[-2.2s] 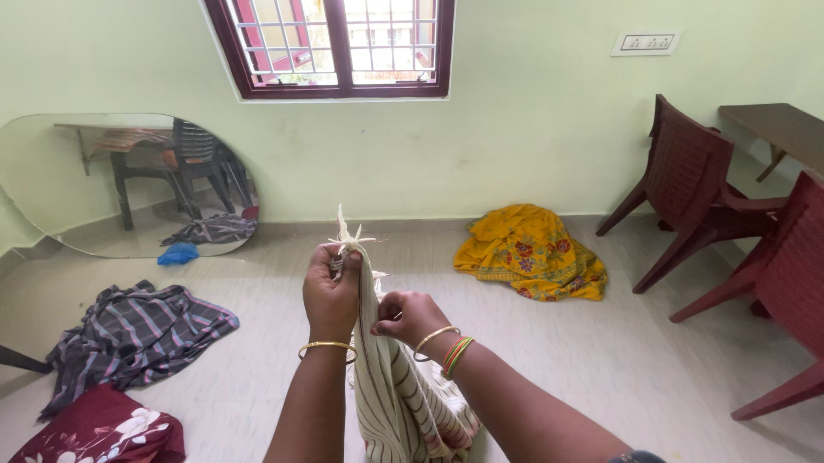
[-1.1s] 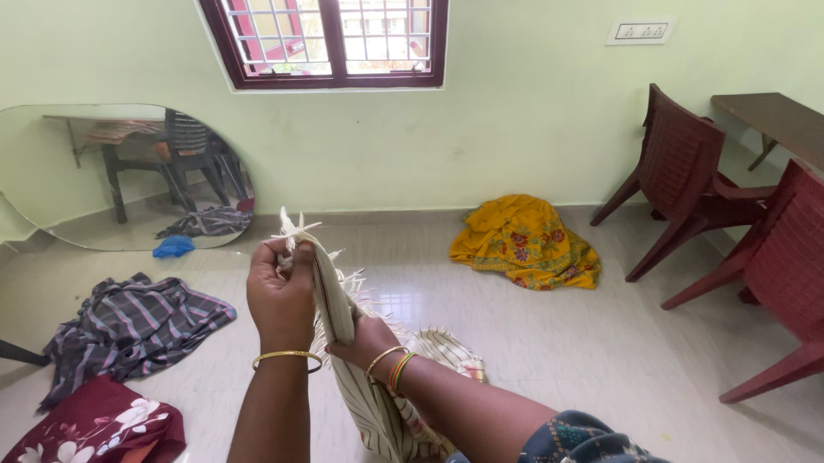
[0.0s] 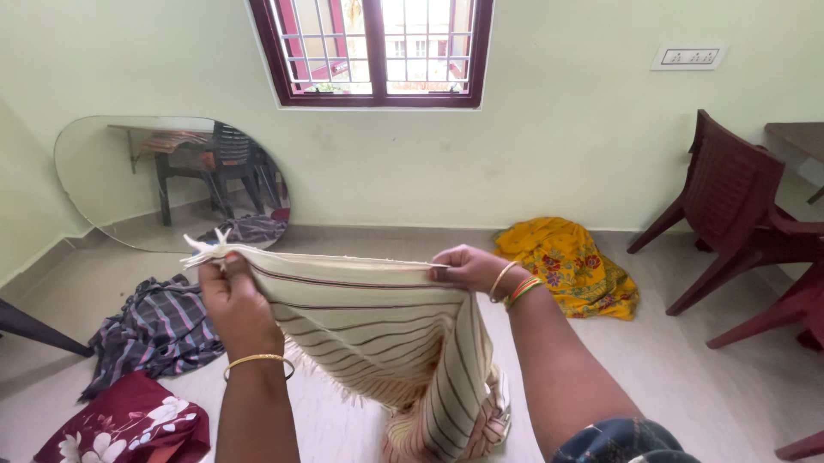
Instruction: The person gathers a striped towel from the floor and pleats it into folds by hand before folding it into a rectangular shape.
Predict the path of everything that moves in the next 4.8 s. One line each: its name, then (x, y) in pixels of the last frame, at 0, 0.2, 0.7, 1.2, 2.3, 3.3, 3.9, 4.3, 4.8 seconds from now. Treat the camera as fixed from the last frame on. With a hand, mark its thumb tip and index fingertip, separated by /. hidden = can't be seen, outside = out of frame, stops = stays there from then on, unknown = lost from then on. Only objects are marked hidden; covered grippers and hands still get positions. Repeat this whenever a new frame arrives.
cream striped towel with fringe: (393, 345) (398, 356) (390, 371) (383, 376) (431, 383) (391, 394) (385, 394) (392, 379) (404, 397)
left hand: (230, 253)/(238, 252) (280, 254)/(288, 258) (310, 256)/(315, 259) (306, 253)/(311, 252) (431, 295)/(406, 268) (360, 284)/(355, 279) (337, 288)/(331, 283) (325, 281)/(330, 282) (395, 301)/(389, 296)
right hand: (429, 274)/(426, 281) (427, 311)/(428, 319) (415, 336)/(406, 340) (396, 378)/(395, 365) (425, 297)/(418, 286) (399, 352)/(399, 343) (399, 336)/(396, 332) (398, 293)/(394, 286) (396, 291)/(389, 280)

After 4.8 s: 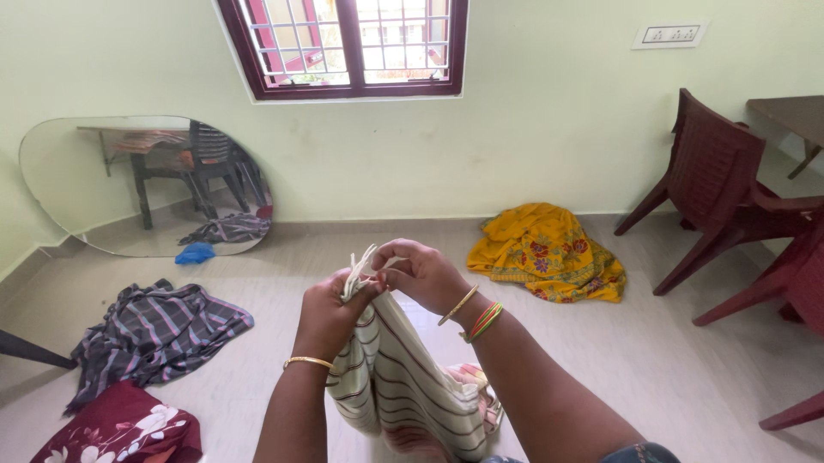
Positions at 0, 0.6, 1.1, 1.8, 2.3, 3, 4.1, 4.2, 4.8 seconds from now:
cream striped towel with fringe: (395, 379) (396, 381) (399, 375) (398, 369) (430, 369) (461, 363) (465, 357) (463, 353) (491, 356)
left hand: (380, 285)/(374, 281) (362, 266)/(351, 275) (366, 268)/(348, 283) (332, 253)/(328, 265) (423, 289)/(417, 273) (442, 256)/(432, 257) (397, 255)/(386, 272) (393, 252)/(384, 270) (469, 267)/(451, 264)
right hand: (381, 276)/(374, 265) (385, 336)/(384, 325) (411, 308)/(406, 309) (410, 296)/(406, 298) (409, 265)/(404, 260) (461, 322)/(456, 312) (468, 276)/(461, 273) (465, 267)/(459, 264) (494, 234)/(480, 236)

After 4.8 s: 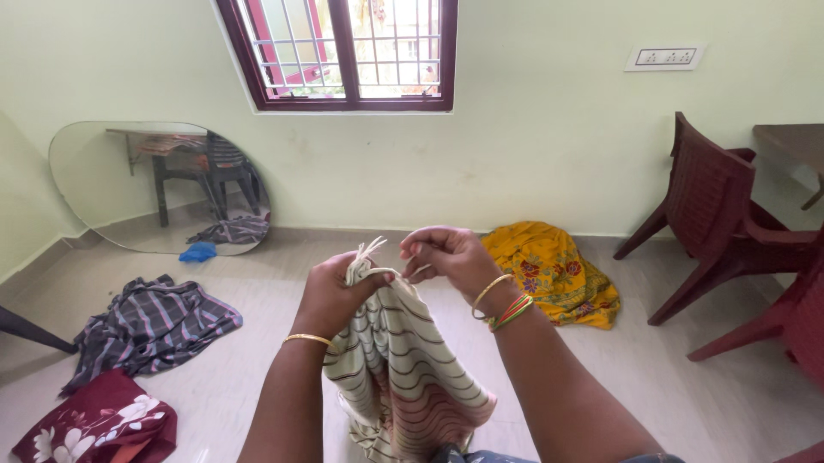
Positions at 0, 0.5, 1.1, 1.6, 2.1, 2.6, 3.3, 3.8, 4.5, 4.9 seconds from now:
left hand: (390, 279)/(377, 275) (379, 263)/(374, 257) (374, 261)/(371, 257) (375, 268)/(374, 262) (371, 260)/(365, 269) (328, 241)/(324, 253) (324, 234)/(328, 241) (331, 238)/(323, 250) (412, 283)/(406, 274) (366, 250)/(361, 253)
right hand: (417, 248)/(405, 250) (411, 309)/(404, 300) (420, 301)/(406, 296) (430, 301)/(421, 296) (434, 297)/(428, 291) (432, 304)/(429, 304) (432, 302)/(430, 298) (426, 277)/(425, 271) (412, 272)/(401, 263) (427, 302)/(425, 288)

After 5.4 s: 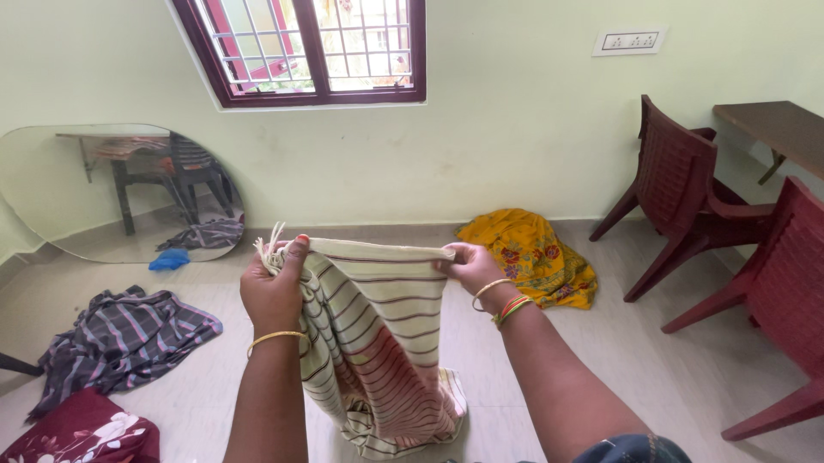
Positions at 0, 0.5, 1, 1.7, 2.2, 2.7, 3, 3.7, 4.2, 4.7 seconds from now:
cream striped towel with fringe: (377, 342) (388, 336) (401, 375) (394, 371) (408, 351) (402, 363) (406, 364) (407, 367) (392, 369) (390, 370)
left hand: (301, 238)/(298, 248) (310, 239)/(305, 248) (336, 251)/(322, 268) (389, 258)/(363, 253) (358, 275)/(356, 268) (367, 267)/(366, 272) (386, 269)/(384, 277) (390, 276)/(388, 276) (346, 261)/(353, 256) (333, 260)/(344, 257)
right hand: (432, 263)/(431, 259) (462, 233)/(453, 241) (458, 241)/(453, 245) (393, 290)/(386, 285) (425, 252)/(420, 254) (435, 258)/(442, 254) (414, 257)/(420, 258) (402, 274)/(387, 270) (396, 305)/(397, 301) (376, 315)/(381, 306)

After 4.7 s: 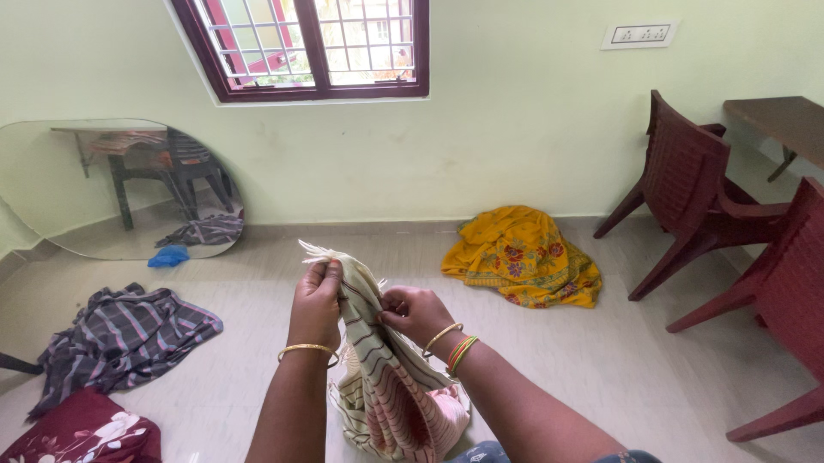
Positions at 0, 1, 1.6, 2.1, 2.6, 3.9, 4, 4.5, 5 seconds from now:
cream striped towel with fringe: (393, 373) (385, 371) (387, 371) (383, 352) (403, 365) (387, 363) (387, 361) (380, 361) (379, 360)
left hand: (335, 262)/(346, 259) (321, 265)/(332, 261) (327, 267)/(337, 262) (299, 264)/(302, 260) (339, 244)/(337, 245) (344, 252)/(351, 255) (341, 251)/(348, 255) (332, 249)/(340, 249) (328, 249)/(336, 253)
right hand: (379, 317)/(383, 308) (383, 310)/(383, 303) (385, 308)/(386, 300) (401, 270)/(400, 266) (392, 272)/(386, 266) (385, 293)/(391, 286) (394, 284)/(393, 279) (385, 301)/(385, 284) (388, 295)/(389, 285)

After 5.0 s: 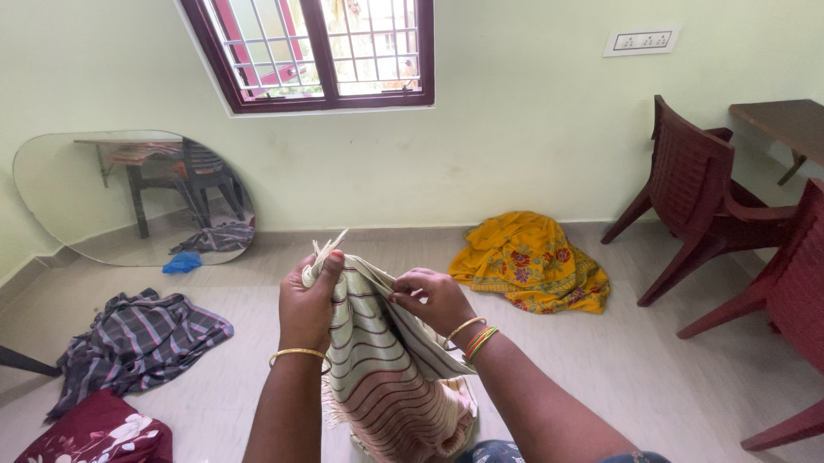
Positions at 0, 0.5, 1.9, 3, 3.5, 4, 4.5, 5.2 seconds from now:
cream striped towel with fringe: (384, 363) (383, 363) (405, 373) (405, 347) (427, 345) (431, 338) (426, 325) (446, 302)
left hand: (333, 253)/(342, 257) (331, 255)/(337, 257) (398, 290)/(389, 271) (332, 245)/(321, 249) (340, 256)/(332, 264) (343, 268)/(321, 275) (339, 265)/(324, 273) (343, 244)/(336, 252)
right hand: (393, 298)/(394, 289) (397, 295)/(393, 287) (395, 277)/(387, 273) (436, 331)/(427, 327) (461, 306)/(463, 304) (488, 274)/(476, 276) (492, 273)/(479, 258) (516, 217)/(511, 212)

